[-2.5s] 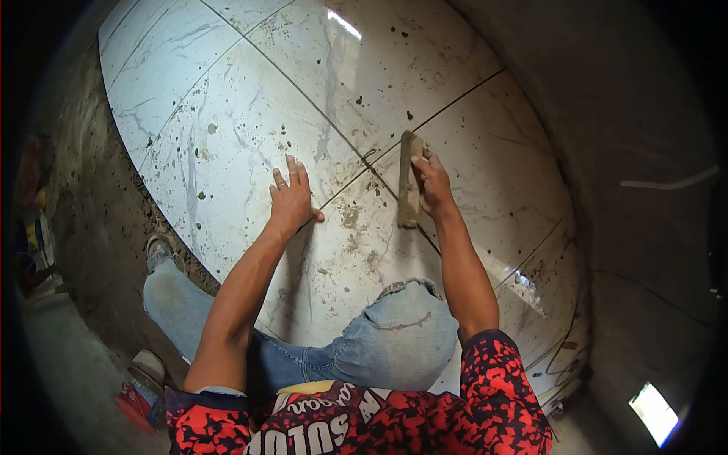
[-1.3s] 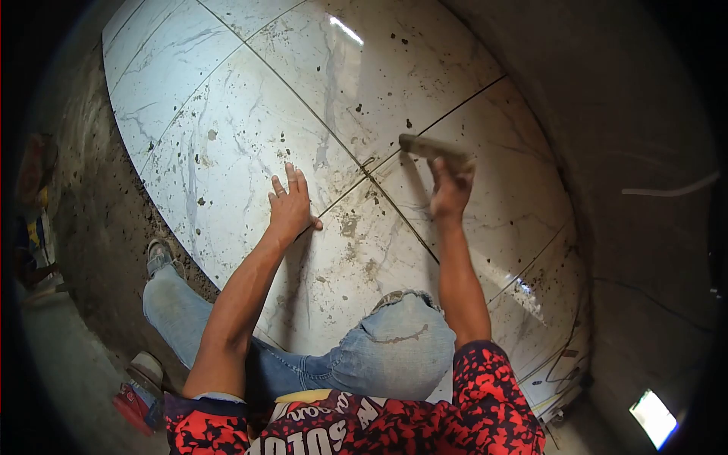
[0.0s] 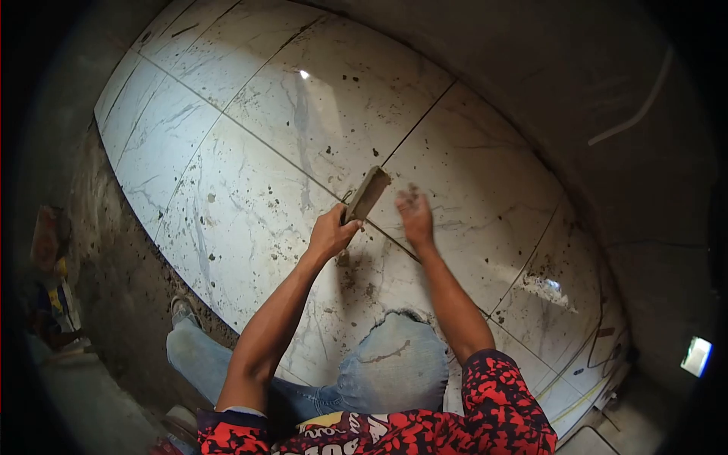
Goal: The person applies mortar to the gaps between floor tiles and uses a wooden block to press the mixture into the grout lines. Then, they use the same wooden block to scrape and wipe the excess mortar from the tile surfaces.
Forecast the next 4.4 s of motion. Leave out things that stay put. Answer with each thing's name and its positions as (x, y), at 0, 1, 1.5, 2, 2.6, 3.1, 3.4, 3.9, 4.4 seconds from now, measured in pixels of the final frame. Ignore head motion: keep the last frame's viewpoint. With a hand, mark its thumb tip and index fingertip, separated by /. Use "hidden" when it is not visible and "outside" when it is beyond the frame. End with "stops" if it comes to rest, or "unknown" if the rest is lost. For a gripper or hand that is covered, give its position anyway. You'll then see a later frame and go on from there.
wooden block (scrub brush): (366, 196) (435, 98) (385, 155) (313, 215) (461, 245) (558, 224) (559, 213) (551, 224) (501, 307)
left hand: (360, 220)/(348, 213) (425, 112)/(419, 111) (379, 175)/(370, 167) (312, 229)/(306, 225) (429, 281)/(431, 258) (357, 272)/(365, 232) stops
right hand: (400, 197)/(411, 182) (467, 193)/(477, 184) (467, 196)/(477, 186) (468, 197)/(478, 186) (451, 246)/(454, 242) (553, 220)/(553, 224) (553, 212)/(553, 213) (540, 230)/(544, 230) (491, 311)/(503, 311)

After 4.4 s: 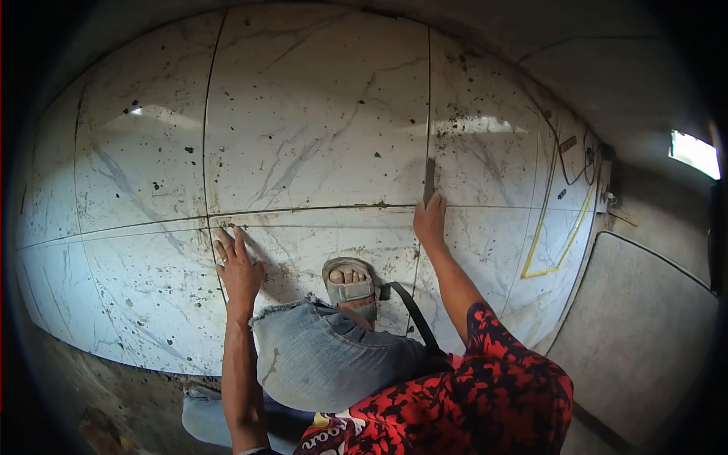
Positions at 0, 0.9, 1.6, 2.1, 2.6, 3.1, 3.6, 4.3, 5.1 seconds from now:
wooden block (scrub brush): (429, 189) (404, 212) (253, 220) (434, 216) (453, 172) (429, 214) (418, 210) (370, 194) (400, 205)
left hand: (259, 266)/(235, 225) (276, 254)/(267, 224) (275, 265)/(267, 235) stops
right hand: (420, 200)/(434, 191) (418, 224)/(409, 202) (275, 231)/(262, 210) (444, 225)/(437, 206) (456, 197)/(462, 173) (415, 225)/(429, 209) (424, 223)/(423, 200) (386, 211)/(371, 188) (415, 210)/(395, 198)

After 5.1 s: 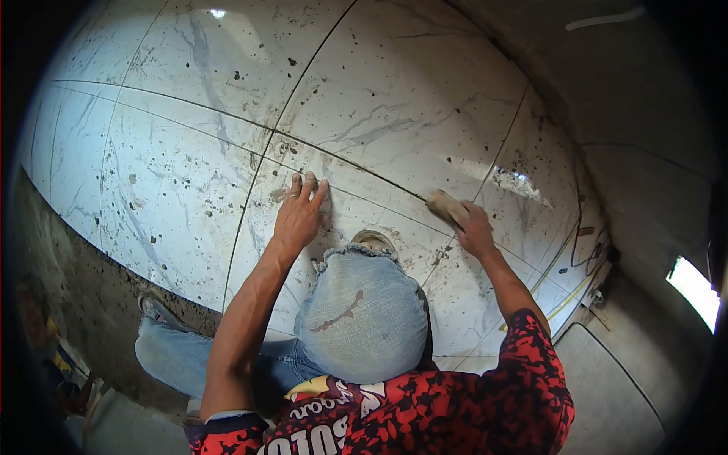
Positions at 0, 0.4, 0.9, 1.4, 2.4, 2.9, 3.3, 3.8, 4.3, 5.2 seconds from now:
wooden block (scrub brush): (450, 210) (397, 154) (419, 204) (461, 239) (324, 160) (319, 138) (296, 142) (296, 143) (285, 141) (241, 120)
left hand: (320, 213)/(324, 178) (319, 213)/(325, 179) (320, 211)/(325, 178) (320, 214)/(325, 179) (314, 210)/(311, 181) (307, 212)/(309, 182) (308, 210)/(309, 184) (308, 210)/(309, 182) (309, 211)/(311, 189) (311, 211)/(311, 194)
right hand: (459, 221)/(450, 203) (409, 179)/(401, 149) (431, 220)/(420, 198) (464, 250)/(462, 229) (339, 178)/(322, 150) (328, 152)/(310, 125) (303, 156)/(292, 135) (295, 154)/(287, 132) (285, 154)/(276, 129) (233, 133)/(230, 112)

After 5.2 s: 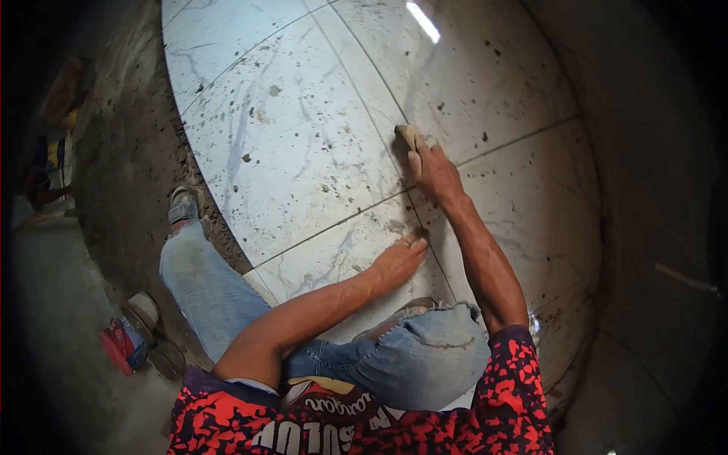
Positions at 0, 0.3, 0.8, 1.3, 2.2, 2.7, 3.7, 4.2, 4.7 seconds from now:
wooden block (scrub brush): (414, 143) (379, 78) (390, 80) (419, 204) (311, 292) (276, 325) (246, 155) stops
left hand: (412, 259)/(420, 246) (362, 176)/(353, 142) (318, 171)/(314, 119) (229, 163)/(233, 143) (127, 234)/(132, 223) (126, 271)/(130, 262) unknown
right hand: (413, 155)/(420, 134) (373, 80)/(379, 65) (372, 69)/(386, 73) (426, 174)/(415, 187) (308, 269)/(324, 274) (269, 301)/(290, 297) unknown

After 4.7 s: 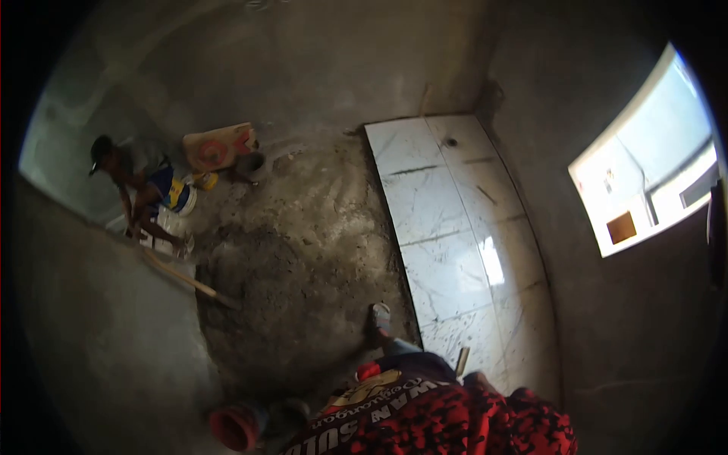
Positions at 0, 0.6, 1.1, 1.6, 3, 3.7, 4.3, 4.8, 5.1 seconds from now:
left hand: (320, 380)/(319, 381) (301, 316)/(302, 314) (263, 316)/(265, 317) (260, 301)/(262, 301) (279, 318)/(282, 315) (252, 293)/(257, 293) (251, 289)/(257, 291) unknown
right hand: (462, 384)/(463, 381) (450, 327)/(451, 328) (347, 382)/(349, 384) (308, 402)/(314, 399) (313, 411)/(320, 406) (286, 394)/(295, 391) (252, 404)/(263, 401) (284, 411)/(287, 407) (355, 410)/(354, 405)

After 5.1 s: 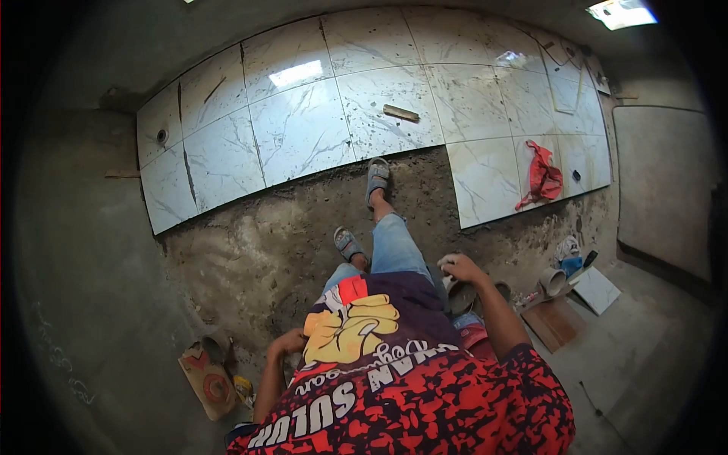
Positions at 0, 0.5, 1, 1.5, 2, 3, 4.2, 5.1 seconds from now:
wooden block (scrub brush): (400, 113) (400, 113) (377, 133) (321, 112) (306, 56) (338, 45) (334, 45) (338, 24)
right hand: (444, 264)/(438, 263) (404, 122)/(404, 118) (372, 129)/(376, 120) (308, 108)/(315, 98) (299, 52)/(302, 45) (336, 39)/(332, 37) (327, 39)/(329, 33) (325, 20)/(329, 15)

